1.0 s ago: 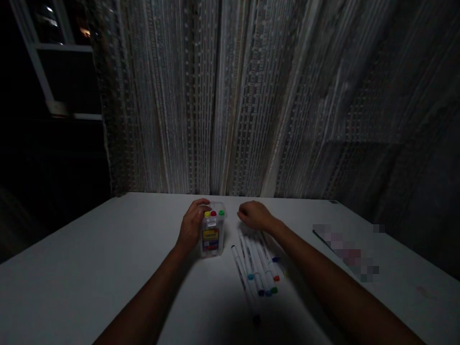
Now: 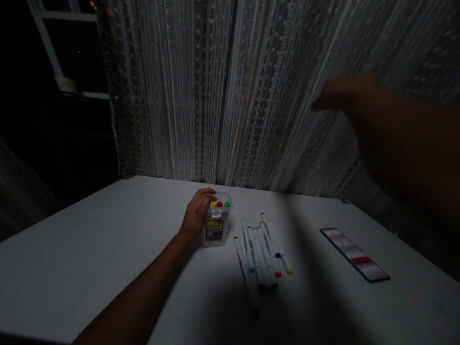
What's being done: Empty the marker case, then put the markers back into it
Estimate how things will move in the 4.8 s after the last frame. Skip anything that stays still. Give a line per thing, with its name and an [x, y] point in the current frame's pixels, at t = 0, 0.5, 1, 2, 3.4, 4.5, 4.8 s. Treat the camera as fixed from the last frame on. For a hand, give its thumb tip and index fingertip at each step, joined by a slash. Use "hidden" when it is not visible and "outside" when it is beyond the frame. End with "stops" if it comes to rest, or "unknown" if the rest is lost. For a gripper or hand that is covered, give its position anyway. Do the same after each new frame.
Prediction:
white marker with dark cap: [246, 275] [246, 275] [246, 275] [251, 246] hidden hidden hidden
left hand: [207, 200]/[218, 204] [208, 200]/[218, 203] [208, 200]/[218, 203] [204, 199]/[216, 200] [204, 198]/[216, 193] [203, 198]/[215, 204] [203, 197]/[214, 204]

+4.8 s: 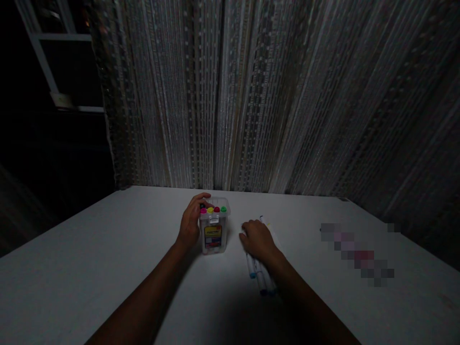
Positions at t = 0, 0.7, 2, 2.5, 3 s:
white marker with light blue cap: [249, 257] [252, 235] [206, 223] [211, 224] [211, 224]
right hand: [242, 233]/[243, 231] [248, 208]/[247, 197] [209, 201]/[207, 206] [219, 195]/[214, 199] [220, 203]/[217, 213]

